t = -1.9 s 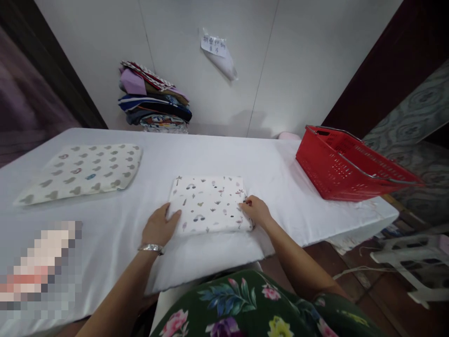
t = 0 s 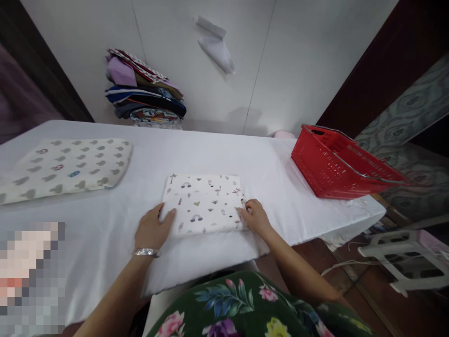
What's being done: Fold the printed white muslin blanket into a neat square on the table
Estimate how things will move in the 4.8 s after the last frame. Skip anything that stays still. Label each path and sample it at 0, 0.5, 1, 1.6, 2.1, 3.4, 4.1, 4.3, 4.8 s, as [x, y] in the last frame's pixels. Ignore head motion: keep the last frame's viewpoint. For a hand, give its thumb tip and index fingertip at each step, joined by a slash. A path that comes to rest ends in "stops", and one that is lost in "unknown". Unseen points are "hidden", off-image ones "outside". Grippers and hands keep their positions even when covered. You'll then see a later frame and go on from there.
left hand: [173, 211]/[163, 205] [173, 212]/[163, 206] [174, 202]/[165, 200] [196, 202]/[188, 189] [200, 203]/[191, 191] [193, 204]/[184, 194] [192, 206]/[185, 195] [197, 195]/[189, 184] [198, 186]/[190, 175]
right hand: [241, 209]/[246, 213] [242, 192]/[244, 199] [238, 182]/[240, 187] [238, 181]/[241, 187] [244, 214]/[249, 219] [245, 201]/[246, 206] [218, 206]/[225, 191] [218, 206]/[225, 191] [211, 195]/[218, 179]

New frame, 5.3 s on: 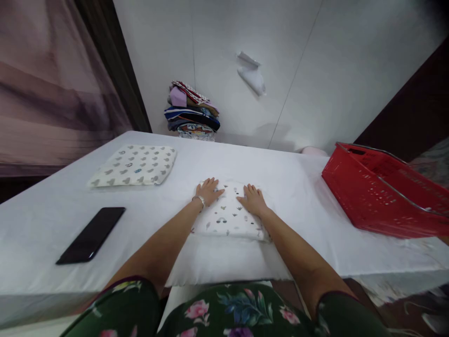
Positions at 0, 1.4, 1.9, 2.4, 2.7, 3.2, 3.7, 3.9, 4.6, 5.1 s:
printed white muslin blanket: [231, 208] [239, 211] [240, 213] [240, 212] [240, 212] [239, 212] [241, 212] [239, 213] [211, 198] [211, 197]
left hand: [223, 190]/[217, 181] [213, 208]/[207, 208] [213, 210]/[205, 205] [208, 195]/[204, 198] [207, 195]/[204, 197] [209, 193]/[204, 196] [210, 202]/[205, 206] [214, 203]/[205, 204] [205, 192]/[203, 187] [239, 223]/[235, 211]
right hand: [239, 197]/[245, 187] [265, 199]/[274, 190] [238, 213]/[239, 199] [239, 201]/[241, 190] unknown

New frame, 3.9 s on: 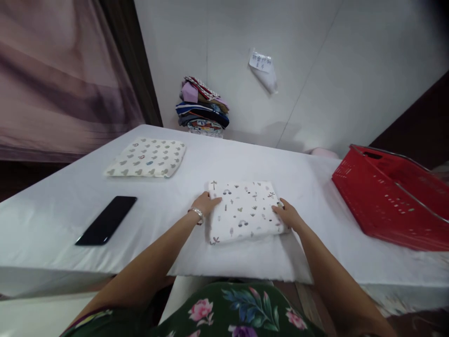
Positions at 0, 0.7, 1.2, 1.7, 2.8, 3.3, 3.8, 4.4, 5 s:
printed white muslin blanket: [245, 210] [218, 193] stops
left hand: [220, 199]/[212, 198] [213, 187]/[210, 182] [244, 220]/[241, 208] [242, 217]/[241, 208] [242, 203]/[240, 205] stops
right hand: [274, 207]/[281, 199] [253, 212]/[253, 210] [251, 203]/[252, 206] [249, 201]/[250, 202] [251, 197]/[253, 200] [251, 198]/[252, 200] [253, 197]/[255, 201] [252, 196]/[254, 200] [254, 193]/[253, 196]

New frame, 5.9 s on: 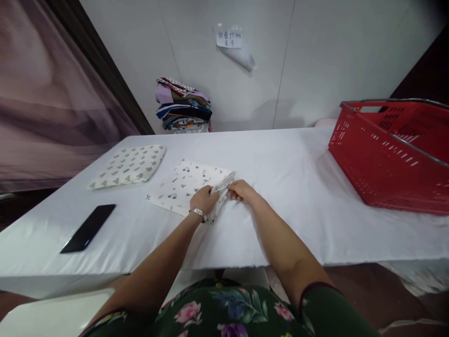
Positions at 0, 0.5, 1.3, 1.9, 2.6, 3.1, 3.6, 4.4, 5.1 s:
printed white muslin blanket: [193, 188] [193, 188] [192, 187] [192, 188] [191, 188] [197, 189] [203, 177] [202, 174] [200, 174]
right hand: [227, 187]/[229, 190] [225, 192]/[228, 194] [226, 189]/[226, 194] [229, 187]/[229, 190] [230, 186]/[231, 191] [232, 177]/[238, 172] [235, 177]/[243, 171] [220, 189]/[222, 194] [230, 184]/[230, 186]

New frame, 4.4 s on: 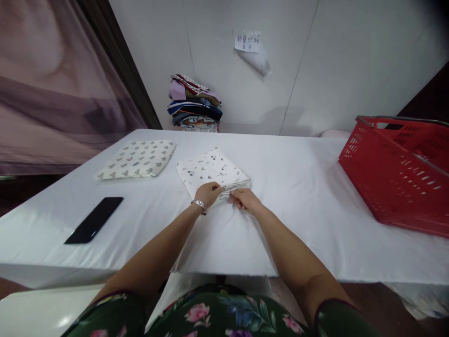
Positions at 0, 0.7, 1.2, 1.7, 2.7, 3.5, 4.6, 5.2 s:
left hand: [223, 188]/[221, 192] [230, 190]/[228, 184] [241, 174]/[238, 176] [245, 187]/[245, 181] [206, 213]/[202, 209] [208, 209]/[210, 209] [204, 212]/[204, 210] [202, 210]/[202, 210]
right hand: [231, 192]/[232, 196] [240, 187]/[240, 189] [247, 180]/[245, 181] unknown

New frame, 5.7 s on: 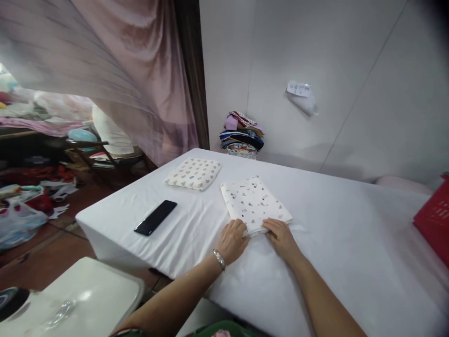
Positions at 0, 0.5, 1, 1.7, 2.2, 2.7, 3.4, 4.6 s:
left hand: [246, 237]/[245, 234] [249, 238]/[249, 233] [249, 234]/[249, 234] [230, 203]/[228, 192] [225, 225]/[226, 221] [223, 229]/[224, 226] [227, 232]/[224, 224] [225, 230]/[227, 231]
right hand: [270, 233]/[262, 225] [271, 234]/[262, 227] [277, 206]/[280, 202] [268, 218]/[276, 222] [277, 226]/[275, 227] [256, 234]/[251, 231] [236, 231]/[234, 226] [234, 231]/[231, 231]

